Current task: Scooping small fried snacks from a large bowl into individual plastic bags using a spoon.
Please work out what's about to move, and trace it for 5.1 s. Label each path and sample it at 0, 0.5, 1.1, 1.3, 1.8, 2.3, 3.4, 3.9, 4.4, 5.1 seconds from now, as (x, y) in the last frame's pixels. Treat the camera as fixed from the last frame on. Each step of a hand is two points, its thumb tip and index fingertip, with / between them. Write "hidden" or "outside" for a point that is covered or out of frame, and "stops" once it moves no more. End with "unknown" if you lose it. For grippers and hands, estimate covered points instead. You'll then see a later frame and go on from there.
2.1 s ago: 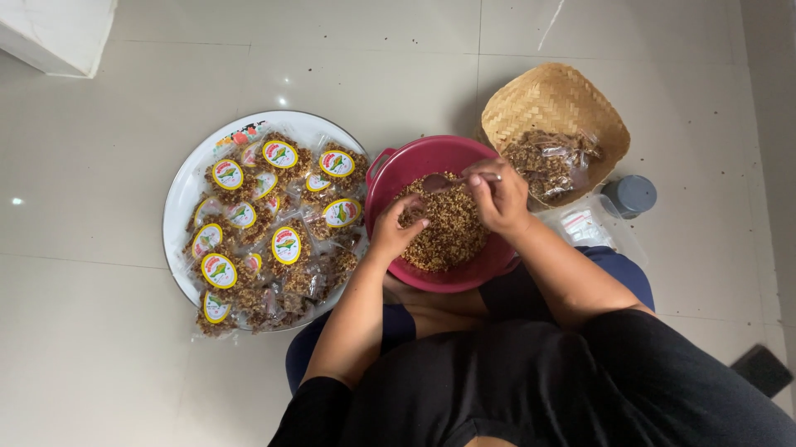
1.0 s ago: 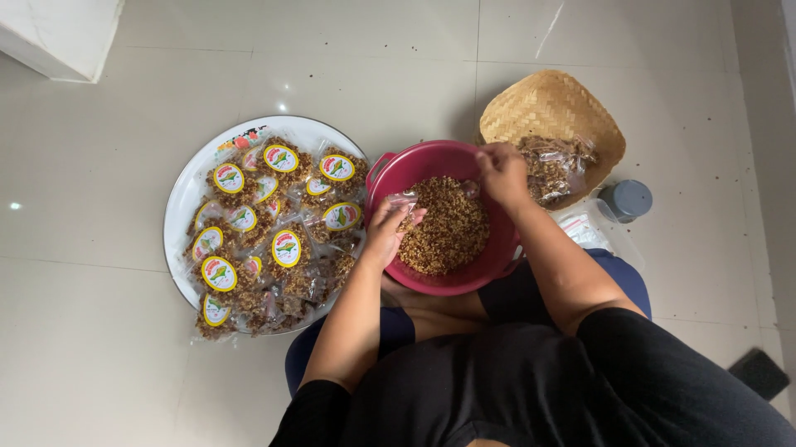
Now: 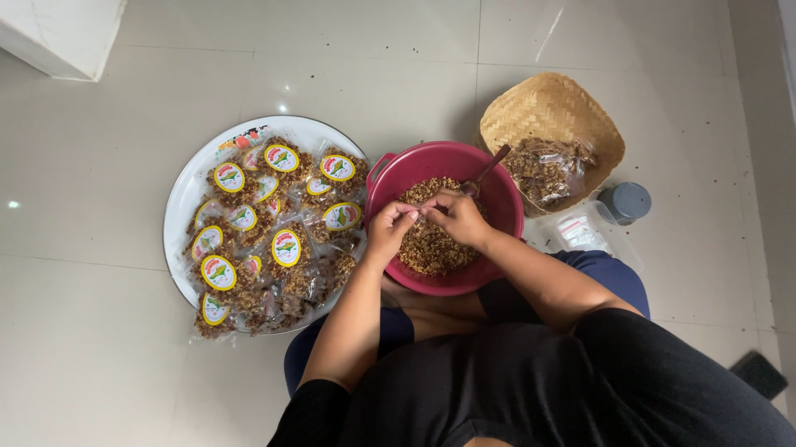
small clear bag filled with snacks: (420, 222) (421, 223) (420, 214) (420, 214) (392, 200) (403, 203) (418, 206) (420, 210) (425, 212) (419, 203)
left hand: (419, 214)/(420, 210) (419, 216)/(422, 216) (411, 205)/(412, 205) (432, 214)/(424, 204) (398, 201)/(394, 197) (401, 202)/(401, 198) (421, 217)/(414, 214) (421, 218)/(416, 220) (427, 225)/(419, 211) (416, 210)/(414, 213)
right hand: (423, 213)/(423, 212) (425, 216)/(426, 215) (417, 227)/(423, 220) (417, 228)/(423, 212) (412, 282)/(415, 265) (425, 305)/(424, 288) (422, 222)/(427, 219) (423, 220)/(429, 221) (420, 211)/(425, 213) (416, 226)/(426, 221)

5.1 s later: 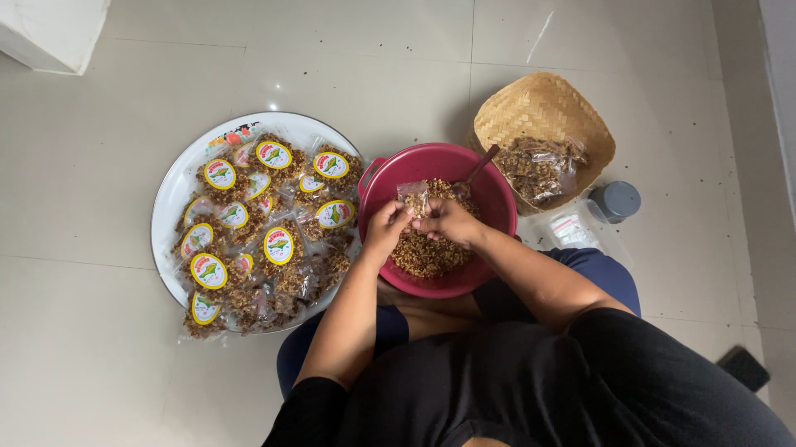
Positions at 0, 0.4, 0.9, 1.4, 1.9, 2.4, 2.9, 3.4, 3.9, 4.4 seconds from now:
small clear bag filled with snacks: (414, 202) (413, 207) (417, 216) (419, 219) (419, 218) (414, 212) (408, 210) (416, 203) (563, 149) (562, 158)
left hand: (411, 209)/(409, 212) (416, 213)/(411, 213) (419, 216)/(417, 215) (416, 215)/(415, 209) (419, 214)/(415, 215) (410, 209)/(408, 212) (407, 207)/(406, 210) (415, 219)/(404, 201) (413, 227)/(404, 209) (412, 231)/(408, 217)
right hand: (411, 225)/(421, 220) (414, 212)/(422, 220) (415, 205)/(421, 218) (414, 206)/(419, 213) (417, 199)/(421, 210) (415, 205)/(420, 219) (411, 224)/(418, 228) (420, 219)/(423, 218) (560, 155)/(566, 155) (588, 215)/(595, 210)

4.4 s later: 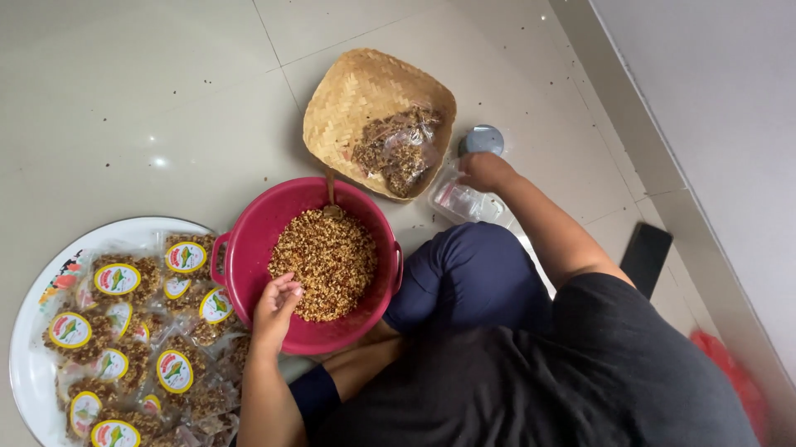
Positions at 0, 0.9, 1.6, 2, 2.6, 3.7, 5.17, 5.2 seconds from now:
bundle of empty zip bags: (461, 196) (490, 161) (484, 183) (478, 191) (462, 194) (454, 194) stops
left hand: (301, 291)/(293, 275) (306, 292)/(297, 277) (308, 293)/(299, 278) (310, 294)/(300, 279) (310, 294)/(300, 280) (316, 294)/(307, 279) stops
right hand: (458, 183)/(463, 173) (492, 166)/(497, 154) (493, 182)/(494, 175) (499, 177)/(497, 169) (449, 209)/(449, 207) (502, 198)/(503, 197) (509, 186)/(512, 184) (511, 185)/(513, 183)

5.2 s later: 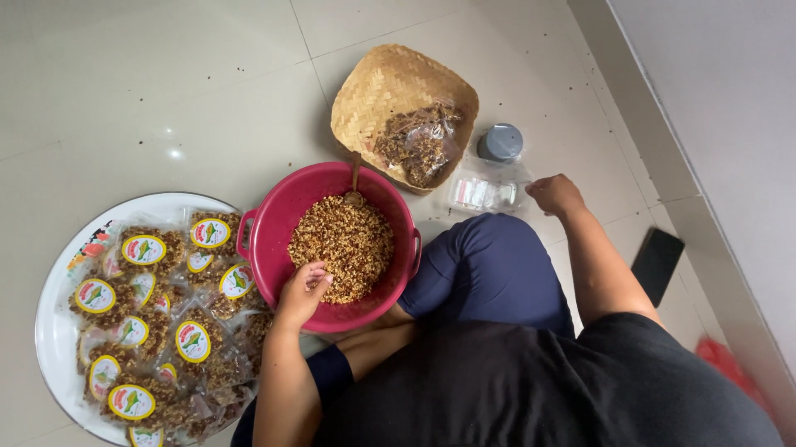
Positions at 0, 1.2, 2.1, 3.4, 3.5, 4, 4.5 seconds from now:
small empty clear bag: (514, 194) (330, 266) (321, 268) (326, 291) (327, 289) (320, 288) (329, 285)
right hand: (532, 191)/(534, 190) (344, 278)/(343, 276) (323, 271)/(325, 269) (326, 287)/(329, 282) (324, 285)/(328, 281) (324, 291)/(325, 284) (324, 285)/(321, 281)

